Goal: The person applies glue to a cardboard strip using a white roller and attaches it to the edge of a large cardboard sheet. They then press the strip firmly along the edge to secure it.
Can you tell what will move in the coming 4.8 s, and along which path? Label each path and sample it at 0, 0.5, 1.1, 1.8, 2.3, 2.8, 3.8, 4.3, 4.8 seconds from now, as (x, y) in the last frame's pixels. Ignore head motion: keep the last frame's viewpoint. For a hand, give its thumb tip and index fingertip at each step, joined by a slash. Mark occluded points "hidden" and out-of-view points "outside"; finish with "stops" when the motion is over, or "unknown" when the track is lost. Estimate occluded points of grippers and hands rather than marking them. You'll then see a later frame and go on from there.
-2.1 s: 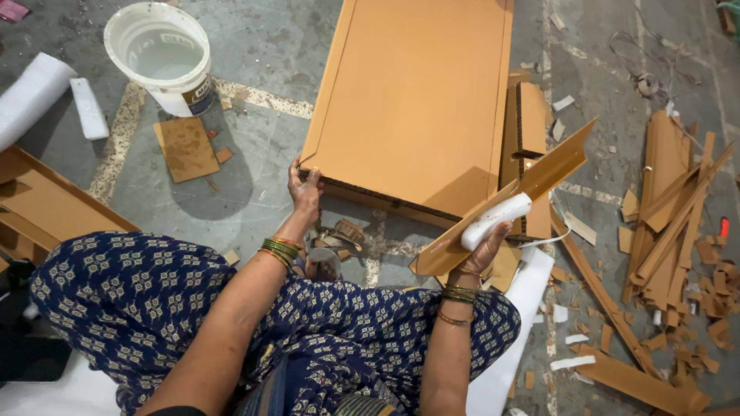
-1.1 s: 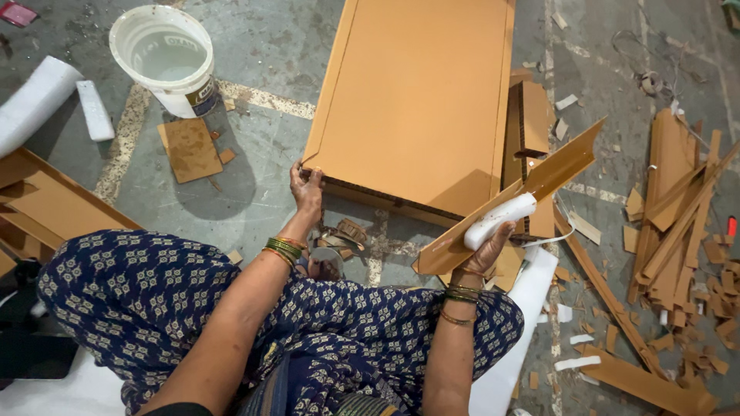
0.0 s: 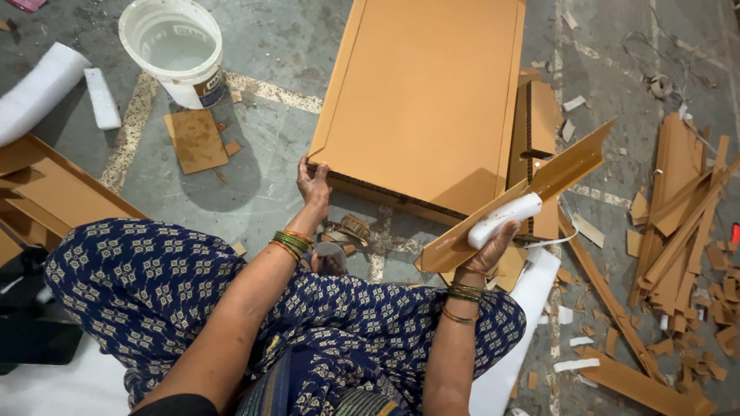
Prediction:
left hand: (326, 164)/(310, 152) (327, 162)/(310, 150) (328, 134)/(324, 129) (339, 104)/(337, 101) (334, 100)/(330, 101) (343, 77)/(341, 75) (336, 79)/(325, 80) (341, 71)/(324, 64) (333, 108)/(321, 100)
right hand: (516, 229)/(510, 207) (519, 228)/(511, 205) (516, 228)/(518, 209) (510, 228)/(519, 212) (514, 231)/(522, 218) (508, 232)/(511, 217) (508, 229)/(512, 215) (507, 231)/(511, 218) (510, 228)/(500, 217)

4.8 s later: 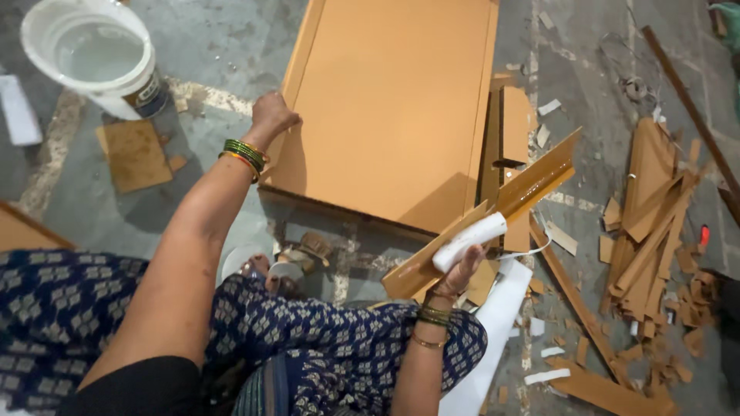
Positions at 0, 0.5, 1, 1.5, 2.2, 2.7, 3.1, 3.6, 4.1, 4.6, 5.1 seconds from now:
long notched brown cardboard strip: (493, 210) (501, 220) (502, 217) (503, 222) (499, 211) (498, 210) (498, 208) (495, 204) (498, 206) (498, 213) (493, 204)
white foam applicator: (469, 240) (479, 252) (480, 248) (479, 254) (477, 243) (475, 243) (476, 241) (473, 237) (472, 240) (474, 246) (470, 235)
large cardboard sheet with edge flaps: (391, 102) (383, 112) (384, 110) (384, 108) (380, 114) (381, 124) (386, 124) (382, 118) (385, 112) (385, 112) (381, 93)
left hand: (294, 120)/(282, 111) (272, 98)/(271, 97) (284, 138)/(275, 131) (276, 138)/(267, 133) (276, 146)/(263, 140) (277, 149)/(278, 143) (273, 145)/(284, 139) (255, 144)/(270, 140) (281, 152)/(273, 131) (285, 158)/(280, 142) (286, 144)/(271, 115)
right hand: (482, 247)/(473, 232) (488, 267)/(500, 238) (488, 262)/(500, 233) (485, 267)/(498, 237) (486, 258)/(496, 226) (485, 258)/(496, 227) (484, 258)/(493, 229) (480, 254)/(487, 228) (480, 251)/(482, 228) (484, 263)/(487, 229) (476, 251)/(480, 225)

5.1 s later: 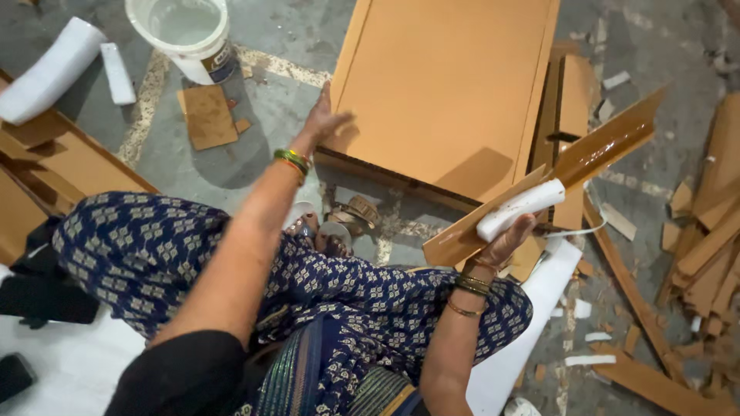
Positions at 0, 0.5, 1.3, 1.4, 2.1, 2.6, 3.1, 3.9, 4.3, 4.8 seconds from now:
long notched brown cardboard strip: (549, 177) (467, 139) (345, 39) (339, 33) outside outside outside outside outside outside
white foam applicator: (520, 208) (445, 176) (330, 98) (323, 95) (298, 112) (274, 126) outside outside (252, 28) outside
left hand: (344, 109)/(332, 81) (376, 130)/(345, 109) (291, 154)/(313, 141) (285, 138)/(305, 150) (199, 98)/(261, 93) (187, 85)/(269, 91) (163, 60)/(195, 42) (108, 55)/(104, 30) (110, 67)/(102, 43) (194, 75)/(259, 72)
right hand: (526, 222)/(532, 199) (458, 176)/(472, 163) (346, 114)/(375, 55) (331, 117)/(345, 34) (335, 128)/(336, 119) (281, 154)/(285, 110) outside outside (252, 21)/(245, 20) outside

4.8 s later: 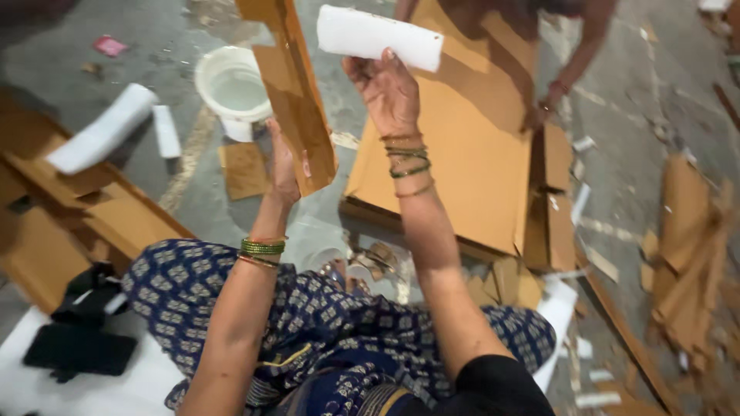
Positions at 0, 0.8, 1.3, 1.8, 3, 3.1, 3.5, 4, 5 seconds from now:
long notched brown cardboard strip: (289, 46) (420, 106) (412, 97) (417, 94) (416, 92) (410, 96) (405, 104) (385, 88) (312, 82)
white foam applicator: (379, 38) (434, 159) (415, 197) (422, 173) (403, 140) (433, 90) (431, 81) (357, 193) (337, 213)
left hand: (270, 123)/(318, 122) (373, 171)/(395, 182) (355, 158)/(393, 174) (357, 160)/(387, 162) (371, 163)/(379, 141) (373, 166)/(381, 142) (372, 165)/(379, 146) (342, 157)/(364, 156) (299, 139)/(328, 139)
right hand: (388, 54)/(368, 39) (419, 152)/(446, 149) (401, 186)/(424, 177) (412, 167)/(424, 157) (396, 139)/(416, 124) (416, 104)/(441, 93) (417, 93)/(433, 81) (358, 191)/(368, 174) (352, 219)/(349, 201)

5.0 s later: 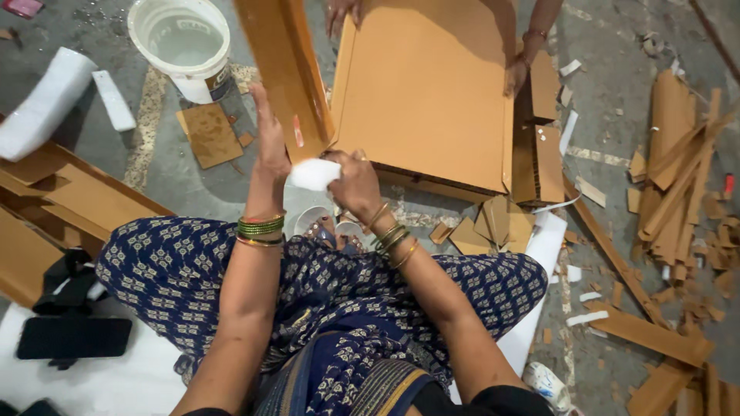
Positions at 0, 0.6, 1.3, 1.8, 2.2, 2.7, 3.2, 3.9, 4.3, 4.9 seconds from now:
long notched brown cardboard strip: (272, 23) (312, 31) (316, 30) (295, 37) (249, 39) (268, 31) (272, 31) (289, 28) (372, 44) (208, 11)
white foam applicator: (316, 174) (359, 112) (367, 102) (363, 161) (364, 160) (350, 139) (363, 152) (346, 155) (298, 131) (268, 117)
left hand: (264, 94)/(298, 92) (288, 91)/(331, 97) (285, 101)/(328, 98) (282, 101)/(309, 104) (261, 106)/(288, 103) (275, 108)/(305, 99) (279, 112)/(304, 109) (298, 106)/(288, 70) (325, 149)/(337, 123) (204, 104)/(230, 94)
right hand: (333, 180)/(328, 161) (321, 122)/(325, 103) (345, 137)/(320, 100) (334, 156)/(333, 135) (333, 149)/(335, 136) (319, 133)/(317, 113) (332, 144)/(334, 130) (319, 145)/(332, 119) unknown

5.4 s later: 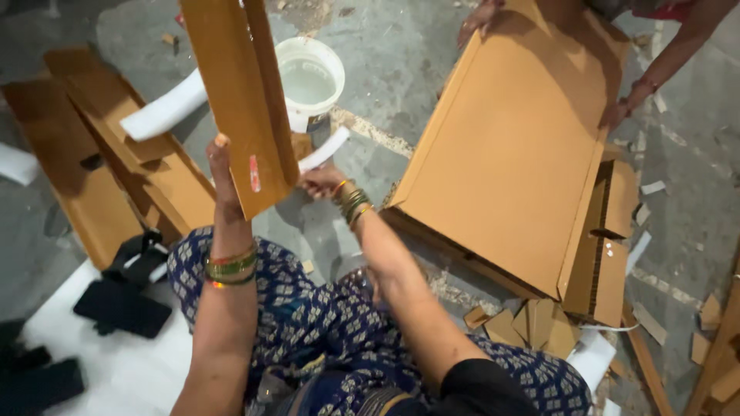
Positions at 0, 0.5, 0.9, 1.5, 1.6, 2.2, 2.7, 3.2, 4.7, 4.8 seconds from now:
long notched brown cardboard strip: (231, 25) (276, 31) (439, 143) (463, 222) (452, 224) (419, 212) (372, 210) (350, 185) (336, 139) (334, 140)
white foam applicator: (325, 150) (320, 163) (316, 176) stops
left hand: (216, 149)/(243, 146) (221, 135)/(257, 122) (309, 152)/(366, 177) (306, 164)/(342, 139) (295, 168)/(331, 137) (296, 161)/(332, 142) (286, 163)/(324, 161) (312, 161)/(339, 174) (357, 185)/(385, 194) (355, 186)/(384, 193)
right hand: (297, 174)/(299, 181) (321, 143)/(306, 139) (532, 153)/(491, 118) (565, 274)/(559, 232) (555, 274)/(547, 232) (568, 290)/(562, 263) (511, 275)/(515, 241) (475, 265)/(472, 226) (431, 260)/(449, 211) (432, 259)/(448, 210)

